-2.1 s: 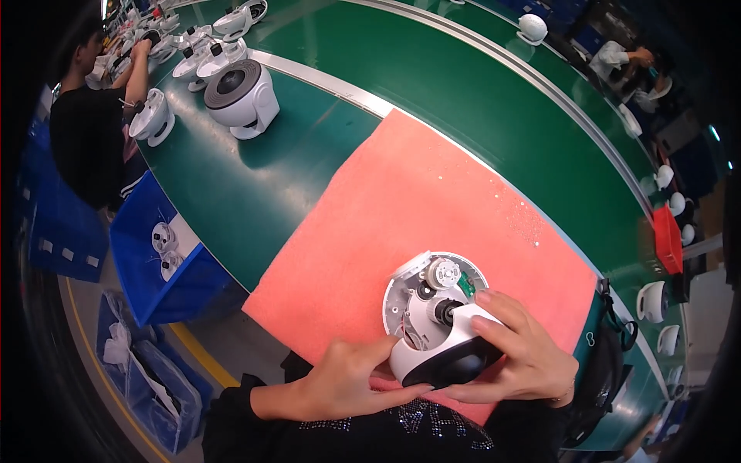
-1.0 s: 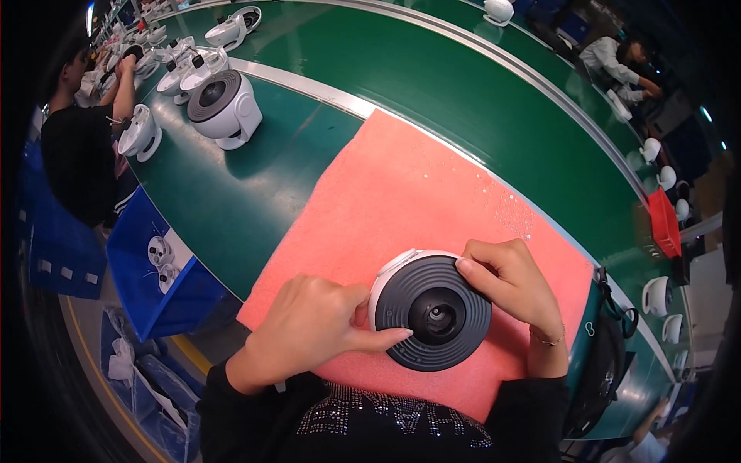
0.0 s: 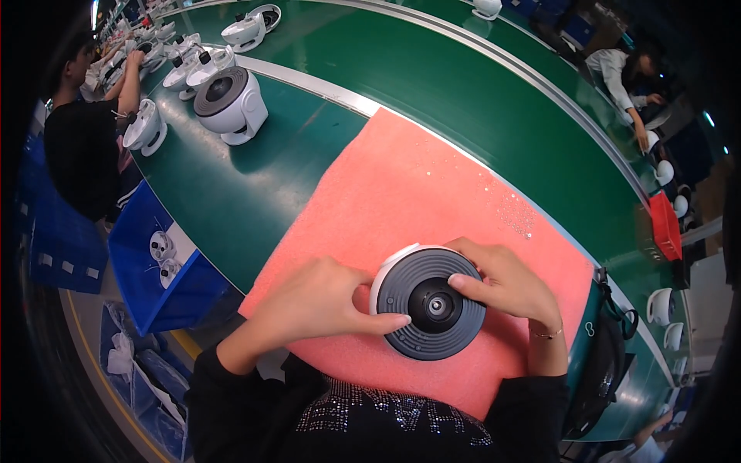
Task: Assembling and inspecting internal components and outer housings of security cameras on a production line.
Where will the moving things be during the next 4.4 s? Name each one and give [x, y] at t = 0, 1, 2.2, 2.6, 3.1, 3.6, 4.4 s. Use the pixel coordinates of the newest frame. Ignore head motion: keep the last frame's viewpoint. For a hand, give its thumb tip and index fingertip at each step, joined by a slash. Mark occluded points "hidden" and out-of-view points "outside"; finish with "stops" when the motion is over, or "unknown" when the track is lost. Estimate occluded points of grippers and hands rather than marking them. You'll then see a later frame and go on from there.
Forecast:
white security camera with black face: [428, 301] [591, 134] [623, 179] stops
left hand: [398, 324]/[369, 301] [327, 88]/[374, 81] [401, 178]/[411, 195] [371, 152]/[377, 182] [340, 135]/[414, 137] [379, 197]/[418, 197] [392, 213]/[427, 216]
right hand: [452, 275]/[450, 261] [400, 193]/[506, 103] [492, 146]/[486, 147] [365, 223]/[376, 190] [376, 222]/[390, 180] [355, 243]/[365, 217] [348, 232]/[360, 222]

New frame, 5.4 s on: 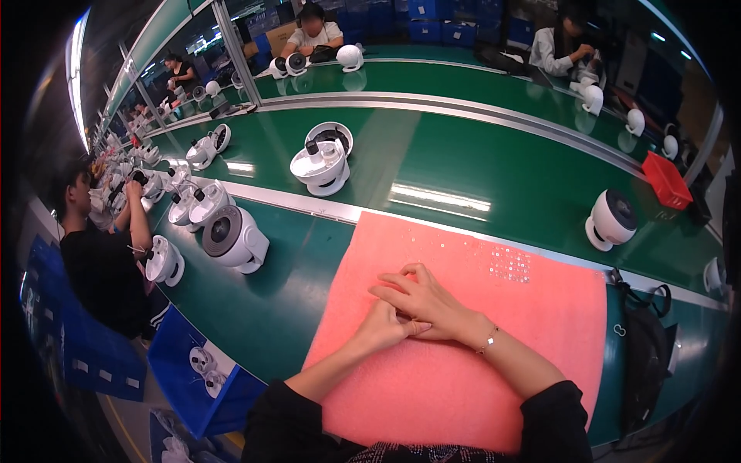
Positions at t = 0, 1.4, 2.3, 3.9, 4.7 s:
white security camera with black face: [322, 162] [364, 194] [445, 284] [476, 345] [470, 357]
left hand: [427, 326]/[421, 300] [297, 175]/[321, 180] [374, 236]/[387, 241] [454, 370]/[425, 354] [444, 361]/[401, 370]
right hand: [399, 323]/[374, 292] [456, 243]/[442, 205] [498, 279]/[509, 237] [478, 317]/[476, 303] [467, 353]/[473, 312]

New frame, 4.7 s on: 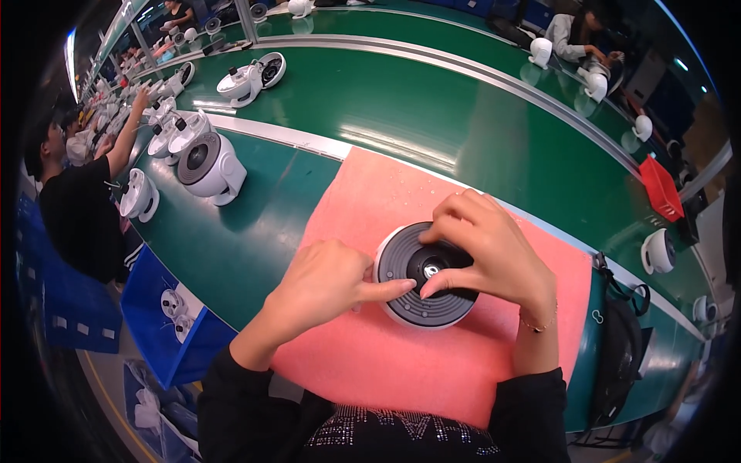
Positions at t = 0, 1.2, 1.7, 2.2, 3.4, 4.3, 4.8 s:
white security camera with black face: [426, 274] [465, 249] [509, 184] [512, 161] [374, 159] [428, 110] [553, 160]
left hand: [400, 289]/[355, 295] [419, 278]/[392, 190] [321, 165]/[366, 140] [321, 151]/[373, 122] [293, 153]/[353, 129] [298, 118]/[383, 123] [275, 103]/[266, 130]
right hand: [425, 278]/[435, 235] [429, 259]/[450, 180] [402, 230]/[462, 136] [401, 226]/[468, 128] [378, 233]/[450, 138] [469, 148]/[456, 137] [549, 159]/[542, 175]

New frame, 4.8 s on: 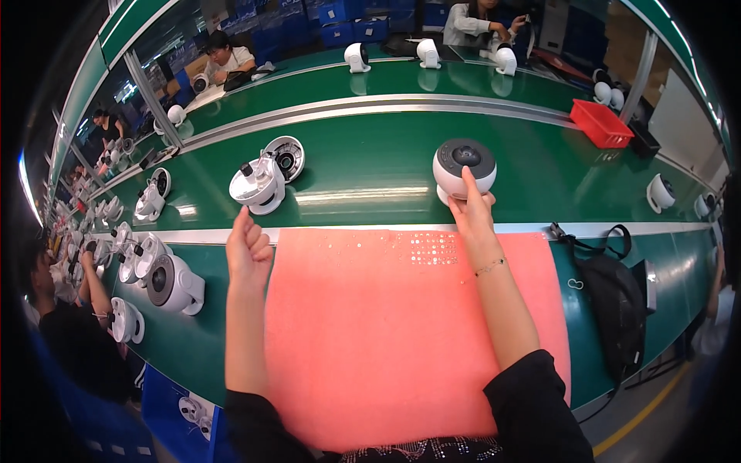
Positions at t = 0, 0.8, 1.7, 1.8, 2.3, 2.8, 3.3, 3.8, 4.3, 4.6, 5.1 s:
white security camera with black face: [464, 171] [493, 190] stops
white security camera with black face: [263, 179] [274, 174] [336, 391] [336, 393] [327, 387] [324, 379] [311, 381] [323, 380] [274, 348] [225, 295] [257, 268]
left hand: [242, 206]/[243, 229] [246, 182]/[251, 187] [357, 338]/[372, 334] [359, 341]/[374, 333] [343, 422]/[312, 392] [324, 409]/[292, 407] [318, 410]/[283, 409] [321, 398]/[322, 379] [313, 387]/[258, 311] [235, 333]/[242, 279] [207, 301]/[232, 243]
right hand: [465, 168]/[468, 180] [390, 208]/[395, 183] [368, 374]/[341, 339] [358, 375]/[336, 343] [343, 381]/[358, 341] [341, 352]/[377, 332] [345, 400]/[316, 378] [322, 356]/[332, 342] [310, 371]/[292, 293] [300, 348]/[295, 230] [304, 330]/[307, 219]

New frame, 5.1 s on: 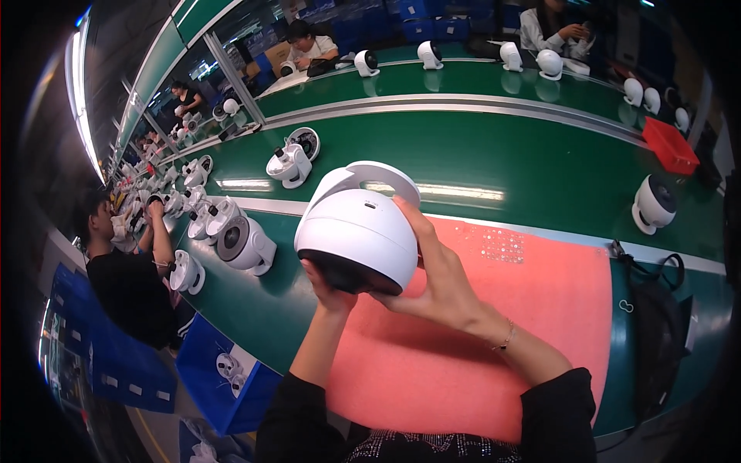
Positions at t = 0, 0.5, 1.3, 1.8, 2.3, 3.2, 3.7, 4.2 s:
white security camera with black face: [358, 231] [375, 243] [474, 180] [527, 174] [606, 198] stops
white security camera with black face: [293, 159] [293, 159] [293, 159] [293, 159] [293, 159] [293, 159] [293, 159] [389, 154]
left hand: [288, 262]/[318, 215] [357, 281]/[326, 225] [367, 255]/[381, 297] [327, 245]/[333, 283] [325, 221]/[376, 207] [380, 255]/[433, 262] [361, 178]/[347, 189] [367, 169]/[356, 171]
right hand: [376, 299]/[397, 200] [395, 280]/[397, 213] [515, 177]/[488, 179] [530, 176]/[538, 190] [439, 222]/[448, 184] [379, 301]/[398, 301] [443, 216]/[429, 233] [441, 228]/[432, 239]

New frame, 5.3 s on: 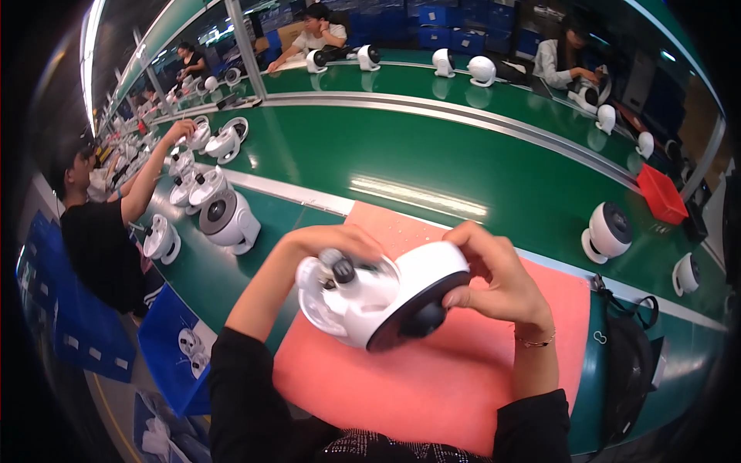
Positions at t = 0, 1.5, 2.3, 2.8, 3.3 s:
white security camera with black face: [382, 297] [357, 330] [333, 319] [328, 291] [304, 231]
left hand: [366, 265]/[382, 264] [344, 357]/[308, 353] [337, 350]/[302, 348] [345, 354]/[330, 283] [304, 304]/[313, 241]
right hand: [431, 301]/[439, 255] [390, 306]/[429, 318] [361, 365]/[326, 317] [344, 327]/[367, 269] [349, 307]/[359, 211]

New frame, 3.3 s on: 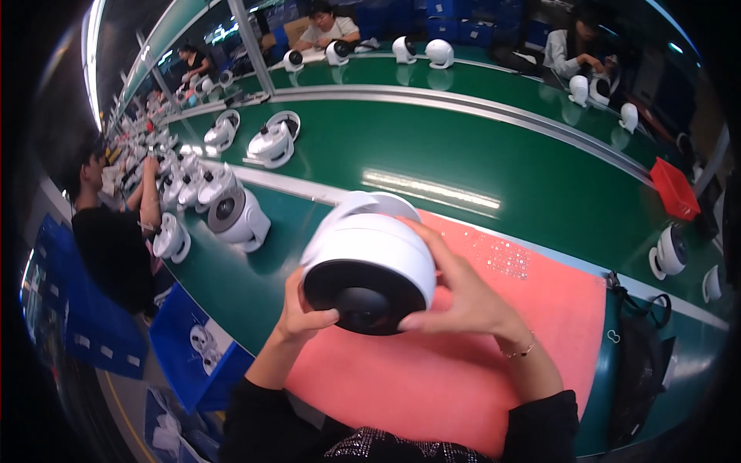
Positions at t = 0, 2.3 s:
white security camera with black face: [368, 266] [584, 206]
left hand: [343, 318]/[346, 247] [402, 283]/[403, 315]
right hand: [398, 326]/[401, 218] [403, 304]/[402, 295]

